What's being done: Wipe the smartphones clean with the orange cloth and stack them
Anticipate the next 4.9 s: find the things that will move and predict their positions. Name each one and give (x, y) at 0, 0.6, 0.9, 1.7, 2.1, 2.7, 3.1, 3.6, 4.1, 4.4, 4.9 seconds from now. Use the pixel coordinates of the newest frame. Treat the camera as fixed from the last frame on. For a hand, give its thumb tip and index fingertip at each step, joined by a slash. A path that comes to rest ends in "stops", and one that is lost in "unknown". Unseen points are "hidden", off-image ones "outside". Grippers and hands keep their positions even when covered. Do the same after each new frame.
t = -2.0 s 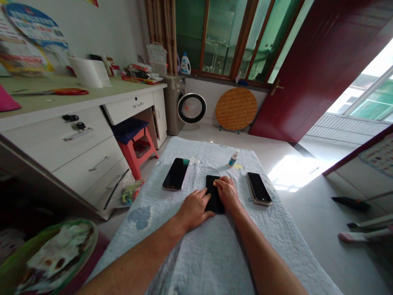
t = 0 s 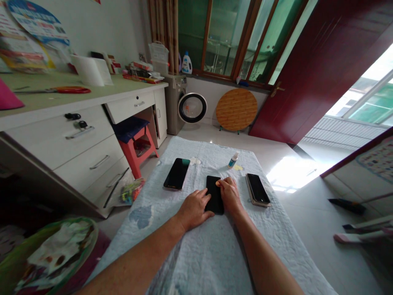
small orange cloth: (218, 184) (219, 182) (215, 177) (219, 175) (207, 173) (221, 175) (222, 182) (224, 203) (224, 209) (222, 189) (218, 174)
right hand: (220, 184)/(215, 186) (222, 183)/(216, 184) (217, 177)/(213, 180) (222, 175)/(218, 178) (210, 174)/(207, 176) (223, 176)/(220, 179) (223, 181)/(222, 188) (224, 202)/(224, 209) (226, 208)/(224, 209) (225, 189)/(222, 189) (220, 175)/(217, 177)

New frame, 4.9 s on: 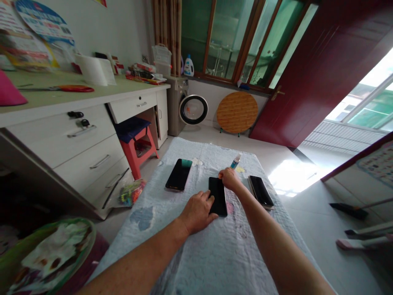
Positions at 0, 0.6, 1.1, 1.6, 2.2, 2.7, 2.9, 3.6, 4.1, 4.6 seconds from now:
small orange cloth: (220, 175) (206, 173) (207, 184) (208, 199) (212, 201) (214, 178) (212, 182) (213, 210) (219, 192) (217, 202)
left hand: (218, 216)/(214, 199) (217, 217)/(213, 199) (217, 216)/(212, 200) (214, 213)/(208, 184) (216, 215)/(212, 182) (220, 217)/(216, 201) stops
right hand: (223, 177)/(219, 179) (209, 175)/(206, 176) (208, 184)/(208, 188) (208, 205)/(209, 208) (216, 200)/(212, 205) (217, 177)/(214, 178) (216, 183)/(212, 184) (217, 209)/(212, 214) (223, 194)/(217, 195) (221, 202)/(214, 204)

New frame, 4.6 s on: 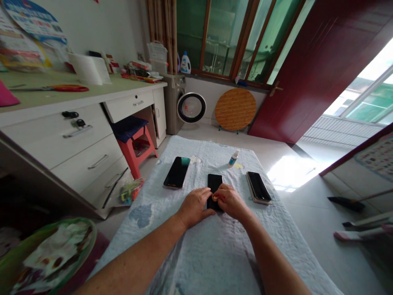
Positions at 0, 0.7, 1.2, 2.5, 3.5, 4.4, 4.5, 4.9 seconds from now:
small orange cloth: (215, 198) (208, 176) (214, 172) (226, 213) (208, 213) (223, 206) (222, 200) (220, 178)
left hand: (214, 212)/(215, 196) (216, 214)/(214, 196) (215, 212)/(213, 197) (216, 211)/(214, 198) (211, 203)/(215, 197) (214, 212)/(215, 197) stops
right hand: (219, 198)/(213, 200) (212, 175)/(208, 177) (216, 173)/(214, 174) (231, 214)/(227, 217) (210, 210)/(209, 213) (228, 206)/(223, 208) (227, 200)/(222, 202) (222, 177)/(220, 178)

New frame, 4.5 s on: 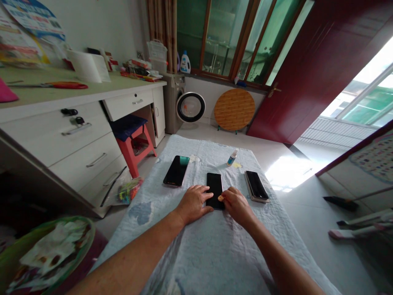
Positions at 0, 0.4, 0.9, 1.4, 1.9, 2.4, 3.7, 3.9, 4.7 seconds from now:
small orange cloth: (220, 198) (218, 177) (212, 171) (205, 174) (204, 197) (211, 194) (219, 207) (220, 208) (227, 190)
left hand: (213, 210)/(214, 195) (213, 211)/(214, 195) (213, 211)/(213, 196) (212, 210)/(212, 187) (211, 208)/(205, 175) (212, 211)/(208, 179) (214, 211)/(213, 192) stops
right hand: (225, 198)/(221, 200) (221, 176)/(218, 177) (214, 171)/(213, 173) (207, 174)/(205, 177) (204, 200)/(204, 203) (215, 193)/(209, 195) (222, 207)/(217, 208) (224, 208)/(218, 208) (229, 190)/(226, 190)

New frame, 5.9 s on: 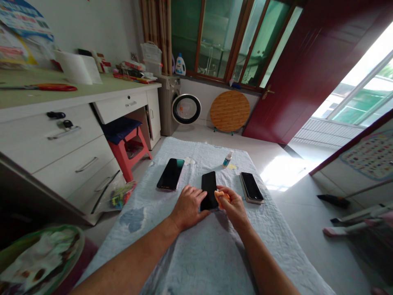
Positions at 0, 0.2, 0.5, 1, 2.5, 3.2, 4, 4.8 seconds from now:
smartphone with blue back: (209, 190) (208, 190) (207, 190) (203, 186) (208, 194) stops
small orange cloth: (221, 195) (219, 196) (219, 199) (215, 201) (213, 199) (210, 197) (210, 198) (210, 178)
left hand: (213, 213)/(209, 194) (212, 210)/(210, 192) (210, 207)/(209, 198) (201, 201)/(204, 182) (214, 212)/(204, 196) (213, 213)/(205, 194) stops
right hand: (218, 194)/(216, 192) (217, 194)/(215, 195) (216, 197)/(215, 197) (212, 201)/(210, 200) (216, 202)/(210, 200) (214, 200)/(208, 199) (215, 199)/(208, 199) (213, 178)/(209, 179)

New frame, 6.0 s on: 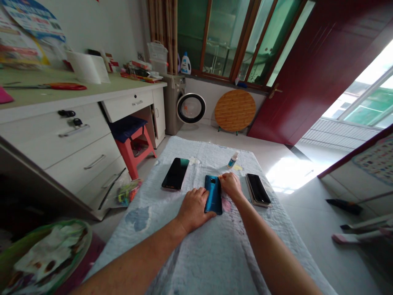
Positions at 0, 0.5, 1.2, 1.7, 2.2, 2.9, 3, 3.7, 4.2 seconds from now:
small orange cloth: (220, 177) (222, 200) (216, 199) (218, 176) (210, 173) (214, 174) (217, 174) (212, 180) (208, 177)
right hand: (221, 177)/(221, 181) (223, 198)/(223, 206) (218, 198)/(215, 201) (219, 176)/(217, 178) (213, 173)/(211, 176) (217, 174)/(215, 177) (220, 175)/(218, 178) (214, 180)/(211, 182) (212, 176)/(208, 178)

